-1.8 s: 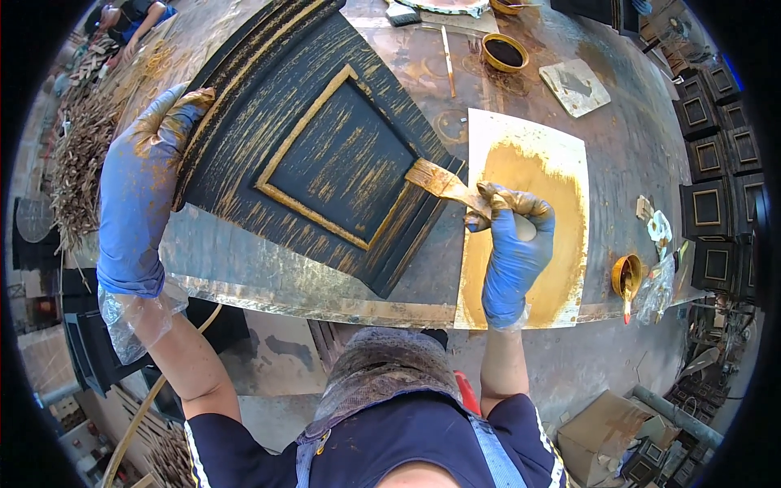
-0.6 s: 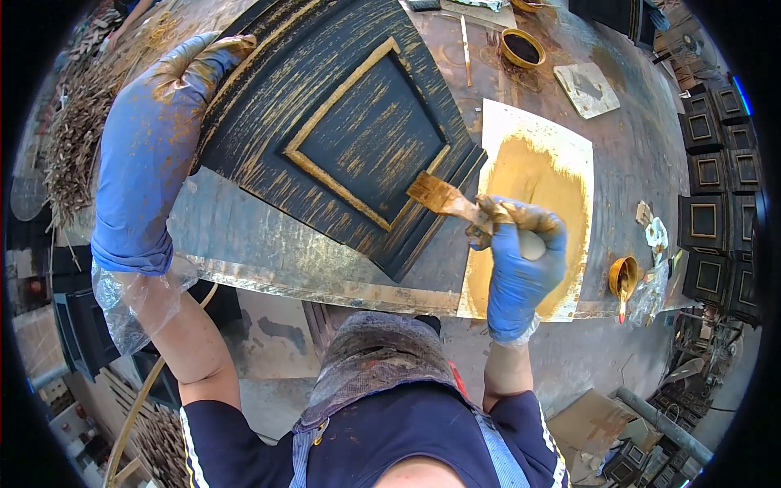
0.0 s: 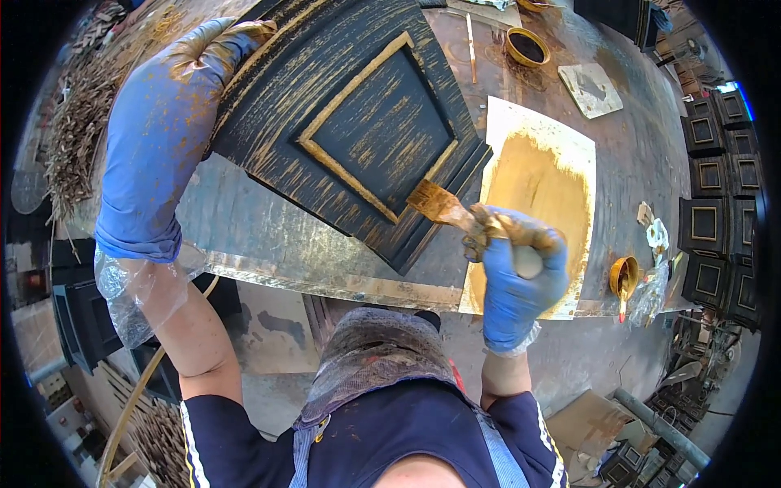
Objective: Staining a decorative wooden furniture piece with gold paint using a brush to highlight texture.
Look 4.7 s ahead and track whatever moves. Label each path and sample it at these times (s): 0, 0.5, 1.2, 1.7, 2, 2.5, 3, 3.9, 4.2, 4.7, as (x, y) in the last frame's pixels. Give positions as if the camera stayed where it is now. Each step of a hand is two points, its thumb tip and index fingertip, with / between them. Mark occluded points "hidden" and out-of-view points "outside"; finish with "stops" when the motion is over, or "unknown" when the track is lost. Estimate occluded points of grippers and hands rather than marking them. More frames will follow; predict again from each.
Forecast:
black wooden planter box with gold trim: (359, 128) (360, 132) (345, 117) (327, 117) (327, 116) (335, 117) (337, 120) (384, 123) (395, 122) (407, 126)
flat wooden paintbrush stained gold: (466, 221) (459, 248) (465, 229) (384, 165) (391, 155) (412, 190) (447, 205) (452, 260) (450, 275) (457, 261)
left hand: (228, 43)/(237, 33) (233, 45)/(237, 28) (214, 38)/(226, 25) (224, 42)/(230, 25) (221, 49)/(224, 31) (206, 39)/(214, 29) (200, 41)/(212, 29) (238, 49)/(232, 37) (245, 61)/(233, 43) (268, 62)/(241, 43)
right hand: (496, 227)/(508, 225) (463, 257)/(487, 256) (506, 243)/(532, 231) (436, 175)/(454, 150) (440, 159)/(459, 140) (451, 191)/(469, 176) (476, 217)/(486, 202) (458, 309)/(470, 287) (458, 323)/(460, 300) (454, 315)/(472, 286)

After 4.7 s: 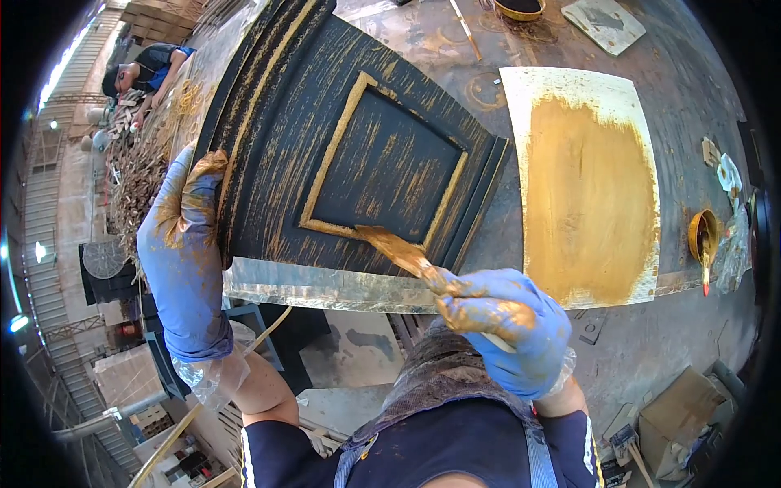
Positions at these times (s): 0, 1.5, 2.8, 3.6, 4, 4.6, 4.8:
black wooden planter box with gold trim: (359, 152) (350, 154) (295, 148) (287, 153) (289, 157) (276, 155) (301, 152)
flat wooden paintbrush stained gold: (437, 279) (459, 269) (729, 269) (713, 239) (714, 234) (718, 256) (711, 261)
left hand: (197, 173)/(194, 150) (181, 170)/(184, 152) (162, 161)/(167, 142) (159, 180)/(160, 162) (160, 186)/(156, 168) (158, 190)/(157, 175) (171, 195)/(163, 177)
right hand: (450, 335)/(444, 309) (476, 307)/(484, 288) (735, 280)/(737, 275) (720, 234)/(721, 232) (719, 238)/(717, 236) (723, 265)/(725, 258) (720, 274)/(714, 267)

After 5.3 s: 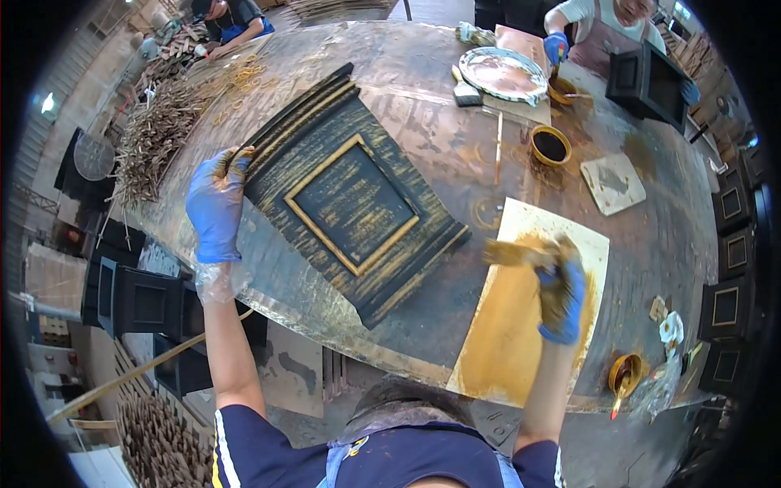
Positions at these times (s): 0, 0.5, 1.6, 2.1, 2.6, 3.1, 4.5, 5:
flat wooden paintbrush stained gold: (527, 256) (423, 132) (439, 145) (440, 171) (461, 185) (464, 192) (449, 183) (448, 165)
right hand: (572, 254)/(562, 236) (462, 97)/(448, 96) (469, 114)/(457, 112) (475, 136)/(464, 134) (495, 153)/(487, 152) (502, 167)/(495, 164) (488, 167)/(494, 157) (478, 144)/(484, 135)

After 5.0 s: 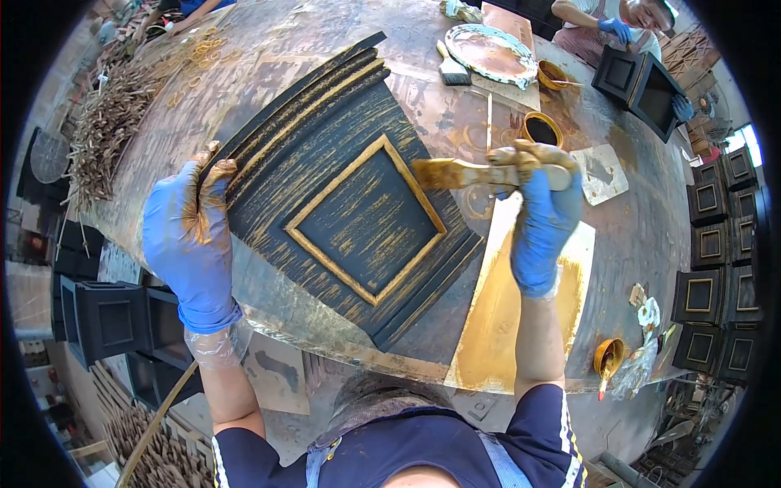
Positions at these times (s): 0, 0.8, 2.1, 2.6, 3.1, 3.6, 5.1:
black wooden planter box with gold trim: (354, 201) (359, 226) (335, 209) (346, 216) (424, 286) (504, 360) (404, 232)
flat wooden paintbrush stained gold: (486, 176) (481, 195) (410, 207) (458, 198) (576, 300) (585, 344) (623, 402)
left hand: (214, 172)/(204, 154) (233, 196)/(219, 167) (215, 172)/(208, 150) (221, 177)/(216, 156) (353, 340)/(351, 312) (467, 412)/(486, 410) (392, 107)/(383, 85)
right hand: (526, 157)/(531, 146) (547, 179)/(548, 161) (443, 274)/(425, 242) (517, 271)/(516, 229) (614, 315)/(611, 292) (616, 359)/(613, 345) (632, 418)/(634, 406)

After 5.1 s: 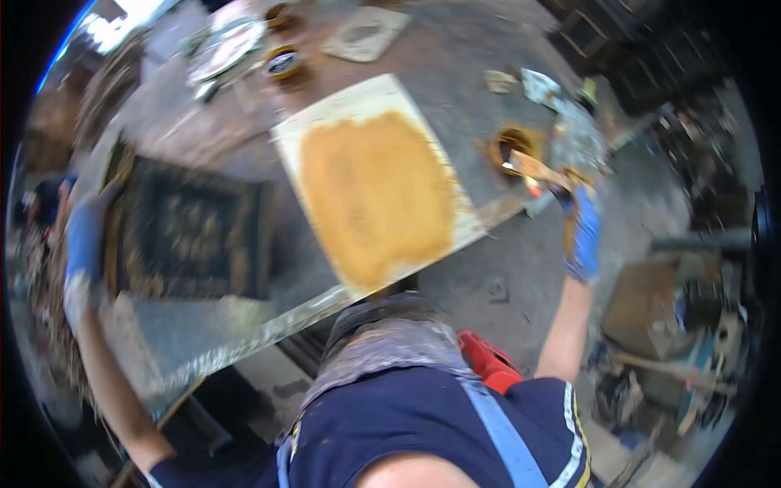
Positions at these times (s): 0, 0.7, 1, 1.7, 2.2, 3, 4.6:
black wooden planter box with gold trim: (189, 229) (170, 263) (180, 263) (179, 255) (169, 252) (151, 257) (138, 263)
flat wooden paintbrush stained gold: (549, 176) (521, 144) (520, 138) (521, 158) (544, 177) (187, 195) (181, 233)
left hand: (112, 192)/(111, 184) (92, 278)/(83, 280) (94, 272)/(86, 272) (88, 292)/(85, 281) (94, 287)/(95, 275) (114, 305)/(103, 296) (116, 301)/(106, 297)
right hand: (579, 183)/(571, 168) (524, 143)/(525, 143) (529, 140)/(527, 139) (526, 163)/(520, 157) (557, 169)/(548, 166) (209, 179)/(203, 174) (194, 212)/(193, 204)

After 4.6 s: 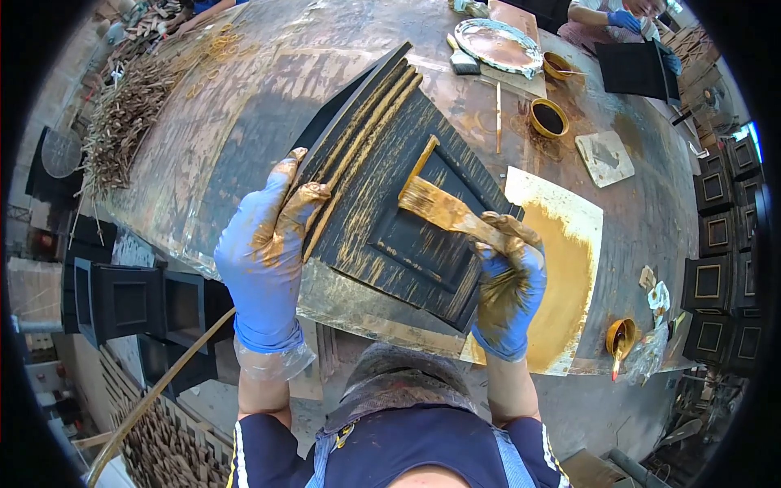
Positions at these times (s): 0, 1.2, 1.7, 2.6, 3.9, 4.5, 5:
black wooden planter box with gold trim: (403, 201) (380, 214) (353, 204) (356, 204) (369, 205) (373, 202) (374, 202)
flat wooden paintbrush stained gold: (466, 222) (452, 233) (379, 180) (405, 199) (482, 215) (482, 278) (469, 261)
left hand: (305, 197)/(291, 175) (277, 185)/(268, 161) (247, 170)/(253, 155) (244, 171)/(251, 157) (233, 186)/(241, 163) (228, 180)/(233, 163) (223, 181)/(227, 167)
right hand: (521, 238)/(511, 219) (508, 231)/(497, 216) (411, 133)/(394, 131) (422, 146)/(410, 144) (522, 178)/(513, 168) (509, 288)/(528, 281) (496, 271)/(512, 261)

